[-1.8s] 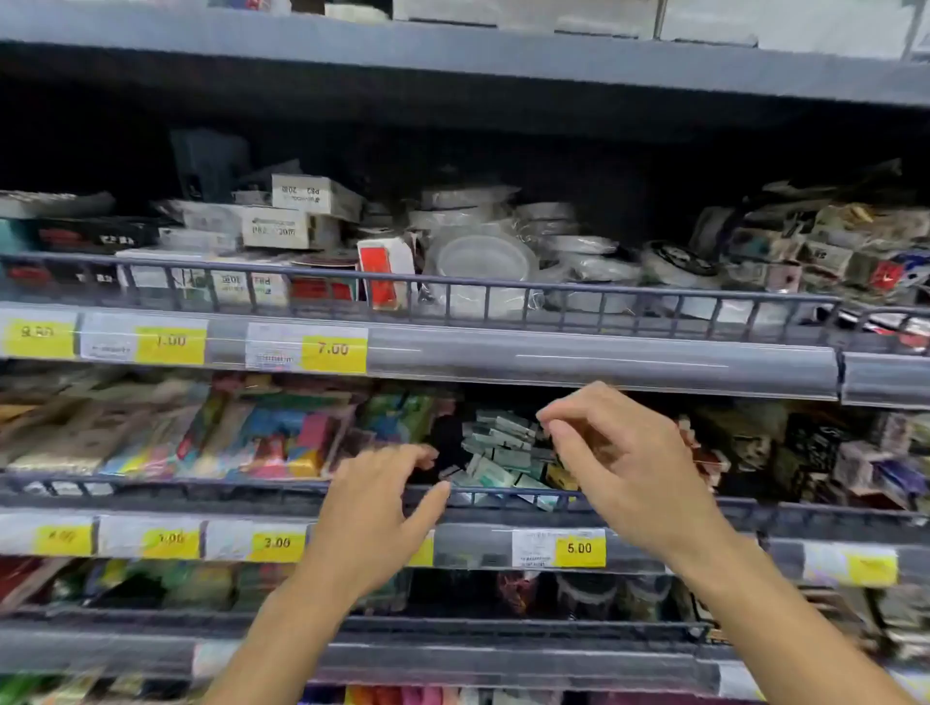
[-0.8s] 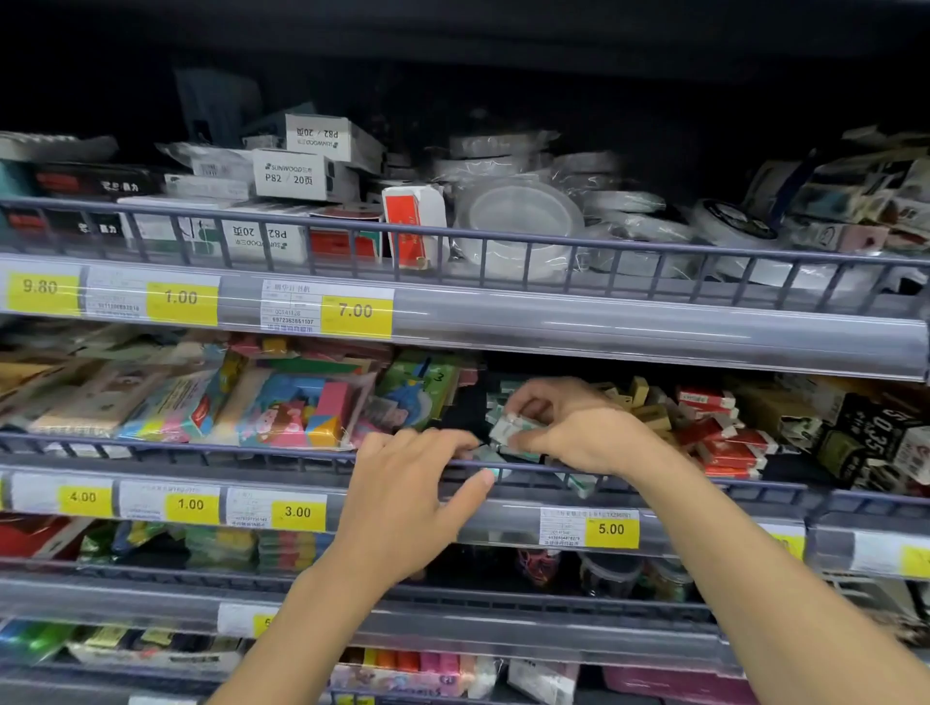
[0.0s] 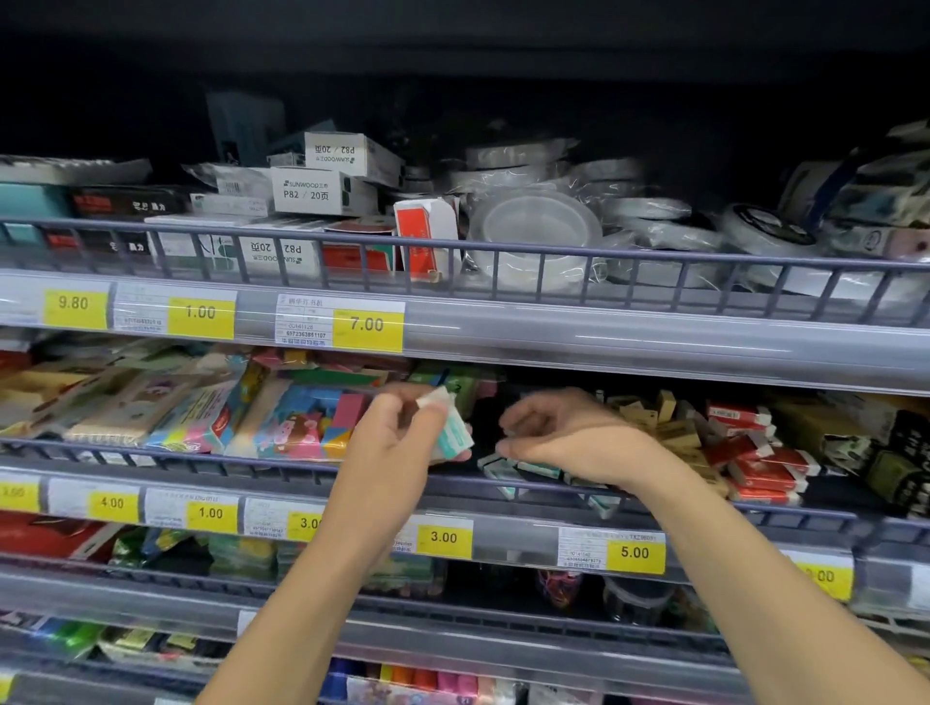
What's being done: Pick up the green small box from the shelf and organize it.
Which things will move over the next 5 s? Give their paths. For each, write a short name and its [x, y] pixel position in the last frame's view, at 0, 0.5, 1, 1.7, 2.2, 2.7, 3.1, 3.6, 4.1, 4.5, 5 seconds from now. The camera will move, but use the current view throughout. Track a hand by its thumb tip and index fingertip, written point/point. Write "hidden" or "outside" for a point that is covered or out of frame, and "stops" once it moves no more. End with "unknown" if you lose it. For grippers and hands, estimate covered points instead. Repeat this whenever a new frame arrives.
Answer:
bunch of small green-and-white boxes: [448, 424] [420, 421] [456, 436] [435, 438] [443, 446] [449, 443] [438, 449] [434, 448] [432, 449] [426, 451] [438, 441]
small green-and-white box: hidden [500, 451] [472, 434] hidden hidden hidden hidden hidden hidden hidden hidden
small green-and-white box: hidden hidden hidden [519, 455] [492, 432] hidden hidden hidden hidden hidden hidden
small green-and-white box: hidden hidden hidden hidden hidden hidden [527, 427] [518, 431] [526, 446] [526, 437] [465, 431]
left hand: [439, 394]/[446, 403] [434, 411]/[445, 386] [502, 440]/[495, 412] [469, 431]/[469, 423] [520, 469]/[468, 419] [485, 444]/[478, 420] [479, 440]/[465, 424] [478, 440]/[463, 422] [477, 441]/[461, 424] [472, 443]/[457, 426] [496, 428]/[462, 411]
right hand: [493, 450]/[498, 429] [485, 451]/[483, 424] [469, 428]/[483, 409] [515, 465]/[513, 453] [486, 434]/[486, 417] [503, 413]/[510, 392] [521, 440]/[528, 413] [509, 446]/[505, 414] [532, 457]/[508, 424] [528, 444]/[516, 421] [481, 447]/[474, 418]

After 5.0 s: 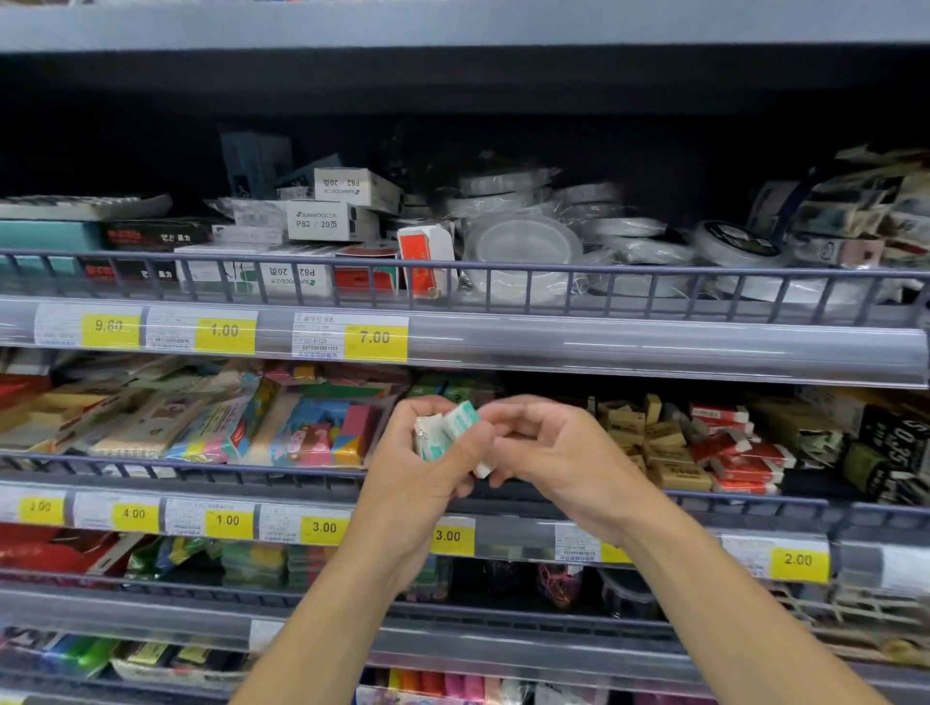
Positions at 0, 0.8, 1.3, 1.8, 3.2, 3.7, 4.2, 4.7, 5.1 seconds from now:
bunch of small green-and-white boxes: [440, 440] [444, 459] [440, 459] [451, 464] [454, 462] [445, 457] [448, 456] [434, 456] [364, 527]
small green-and-white box: hidden [564, 448] [499, 431] [467, 435] [477, 429] hidden hidden hidden hidden
small green-and-white box: hidden hidden hidden hidden hidden [594, 497] [594, 498] [540, 430] [513, 503]
left hand: [492, 426]/[461, 414] [484, 446]/[472, 440] [476, 446]/[469, 409] [490, 460]/[486, 418] [496, 459]/[486, 421] [487, 457]/[472, 413] [489, 457]/[474, 412] [470, 454]/[455, 410] [399, 520]/[393, 473]
right hand: [479, 445]/[472, 421] [555, 462]/[558, 453] [500, 424]/[491, 406] [472, 443]/[460, 419] [482, 432]/[477, 414] [505, 418]/[501, 403] [557, 479]/[576, 478] [525, 416]/[524, 409] [513, 499]/[505, 474]

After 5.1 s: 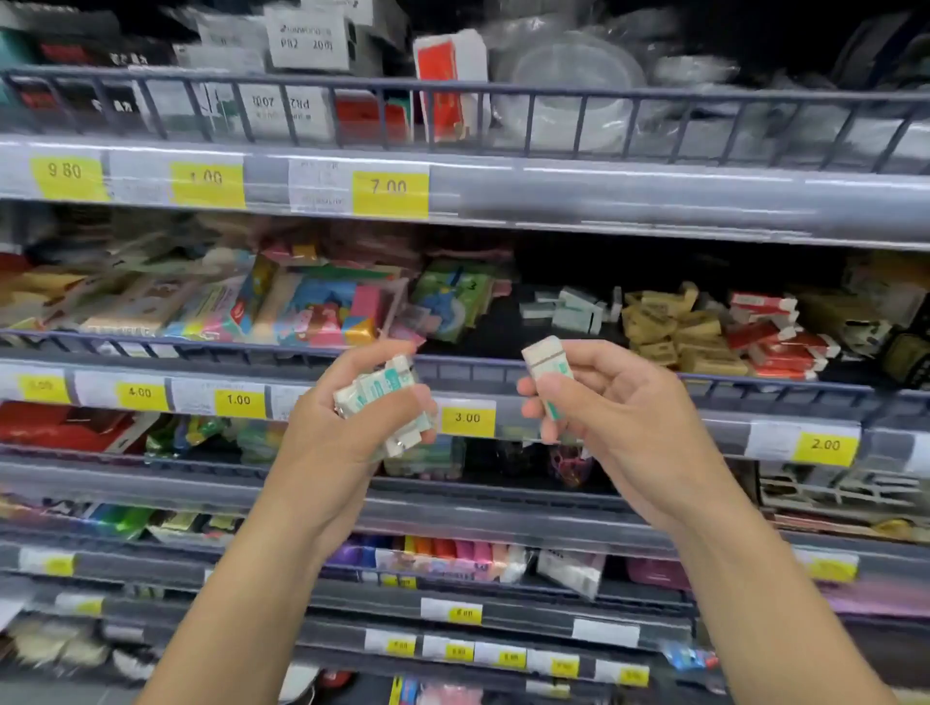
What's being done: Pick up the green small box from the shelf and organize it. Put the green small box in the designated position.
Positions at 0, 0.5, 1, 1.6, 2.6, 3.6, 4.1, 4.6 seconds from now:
bunch of small green-and-white boxes: [384, 403] outside outside outside outside outside outside outside
small green-and-white box: [549, 376] outside outside outside outside outside outside outside
left hand: [422, 395]/[412, 350] outside outside outside outside outside outside outside
right hand: [546, 375]/[536, 351] outside outside outside outside outside outside outside

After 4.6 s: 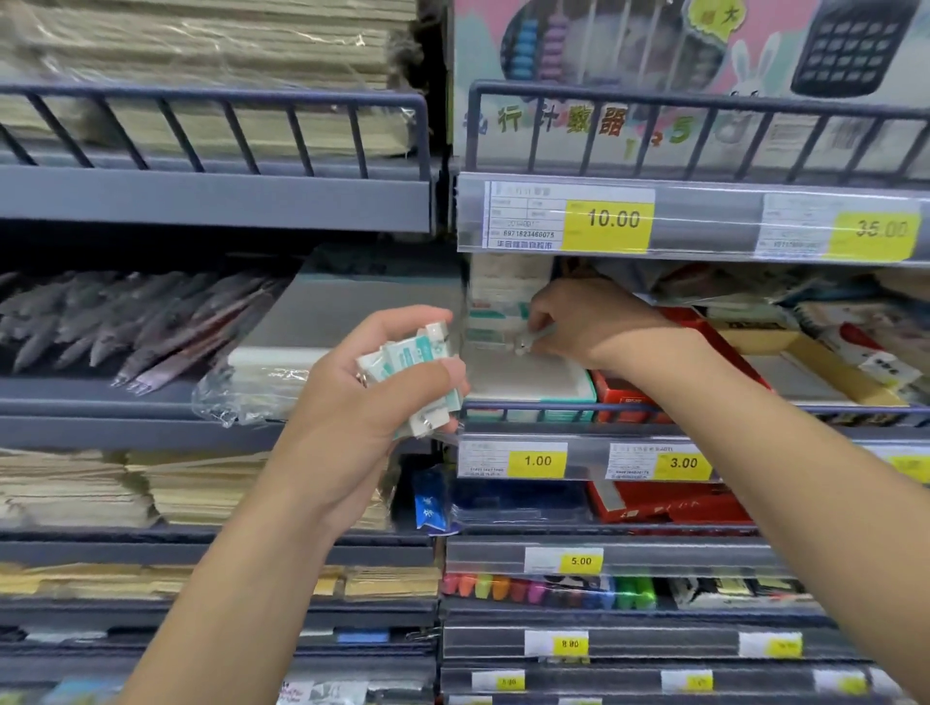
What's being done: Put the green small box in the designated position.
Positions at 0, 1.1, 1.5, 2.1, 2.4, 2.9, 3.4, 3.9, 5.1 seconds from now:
bunch of small green-and-white boxes: [411, 374] [442, 375] [418, 373] [411, 378] [414, 379] [465, 389] [466, 397] [437, 381] [426, 378]
small green-and-white box: hidden [469, 346] [512, 331] [485, 354] [482, 357] hidden hidden hidden hidden
small green-and-white box: hidden hidden hidden hidden hidden [487, 362] [522, 341] [559, 320] [533, 349]
left hand: [459, 372]/[454, 318] [498, 383]/[476, 323] [474, 377]/[453, 324] [465, 383]/[444, 329] [466, 386]/[449, 328] [527, 402]/[499, 331] [527, 407]/[498, 369] [496, 385]/[471, 347] [480, 384]/[455, 350]
right hand: [533, 343]/[531, 330] [476, 355]/[459, 323] [528, 315]/[514, 299] [501, 348]/[504, 345] [490, 359]/[488, 352] [492, 374]/[463, 326] [535, 332]/[524, 312] [548, 316]/[533, 292] [533, 357]/[536, 360]

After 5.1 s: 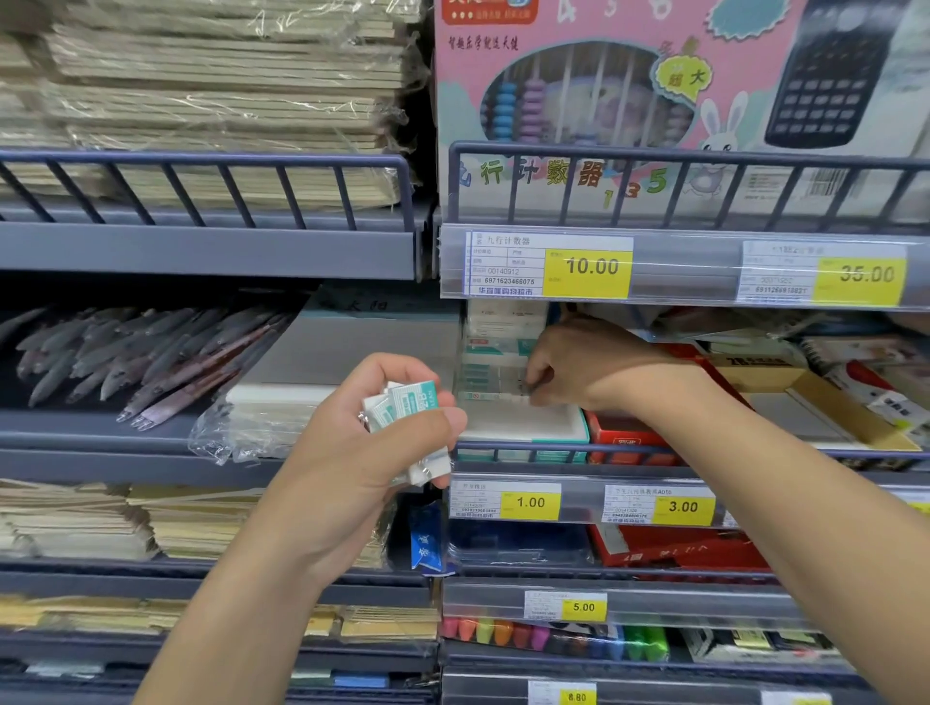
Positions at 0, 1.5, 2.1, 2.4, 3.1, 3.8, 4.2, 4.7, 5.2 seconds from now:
bunch of small green-and-white boxes: [408, 422] [393, 428] [393, 426] [396, 424] [395, 431] [401, 432] [381, 431] [389, 435] [408, 431]
small green-and-white box: hidden hidden hidden hidden [462, 364] [484, 392] [539, 385] [534, 407] hidden
left hand: [461, 429]/[439, 392] [452, 406]/[408, 417] [450, 404]/[410, 411] [451, 391]/[407, 411] [451, 380]/[447, 388] [470, 419]/[467, 403] [427, 405]/[432, 400] [416, 395]/[427, 399] [453, 394]/[450, 398]
right hand: [530, 394]/[533, 396] [496, 394]/[490, 387] [488, 402]/[482, 398] [512, 373]/[492, 370] [460, 406]/[457, 378] [505, 412]/[480, 356] [541, 373]/[535, 359] [538, 398]/[530, 392] [502, 398]/[500, 383]

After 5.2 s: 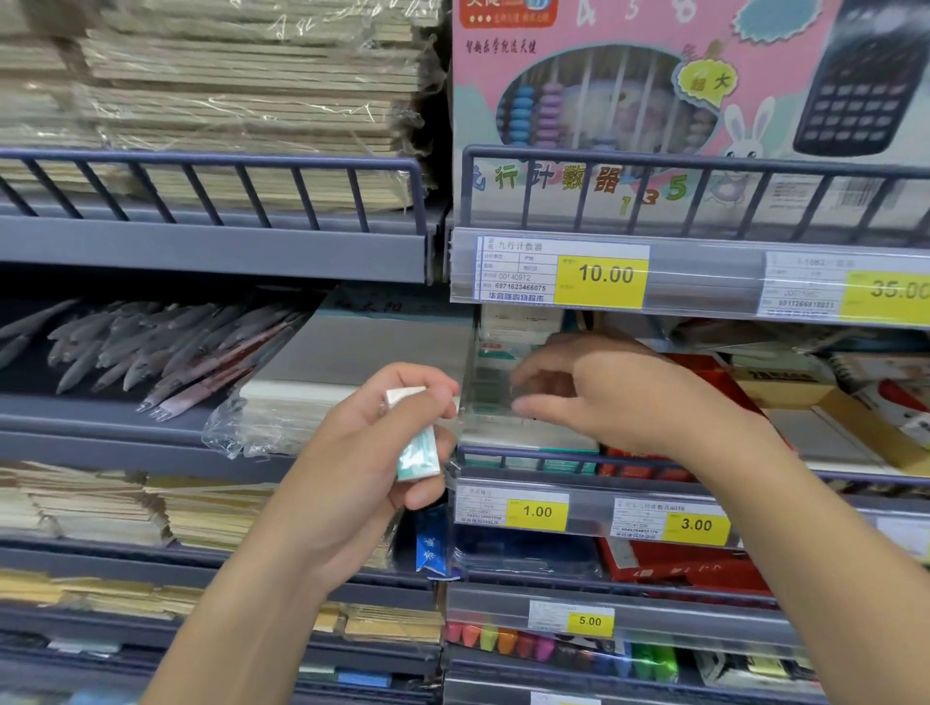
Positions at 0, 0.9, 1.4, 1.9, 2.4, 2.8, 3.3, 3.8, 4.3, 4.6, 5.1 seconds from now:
bunch of small green-and-white boxes: [414, 435] [430, 472] [421, 456] [393, 430] [403, 435] [414, 424] [429, 441] [444, 441] [420, 447] [411, 443] [417, 435]
small green-and-white box: hidden [479, 419] [496, 407] [506, 421] [490, 419] [485, 431] [488, 432] [491, 432] stops
small green-and-white box: hidden hidden hidden hidden hidden hidden [470, 426] [512, 403] [546, 400] [546, 429] [546, 433]
left hand: [461, 399]/[458, 403] [458, 377]/[473, 420] [471, 413]/[464, 433] [440, 419]/[427, 356] [451, 421]/[444, 380] [440, 424]/[447, 374] [467, 395]/[482, 401] [492, 420]/[494, 422] [454, 418]/[471, 405] [449, 428]/[464, 400] [433, 441]/[467, 389]
right hand: [512, 405]/[510, 389] [481, 428]/[470, 369] [513, 431]/[499, 385] [510, 422]/[513, 409] [493, 421]/[498, 411] [494, 433]/[490, 423] [494, 408]/[475, 401] [535, 411]/[506, 367] [547, 406]/[545, 387] [541, 427]/[533, 419] [534, 436]/[530, 429]

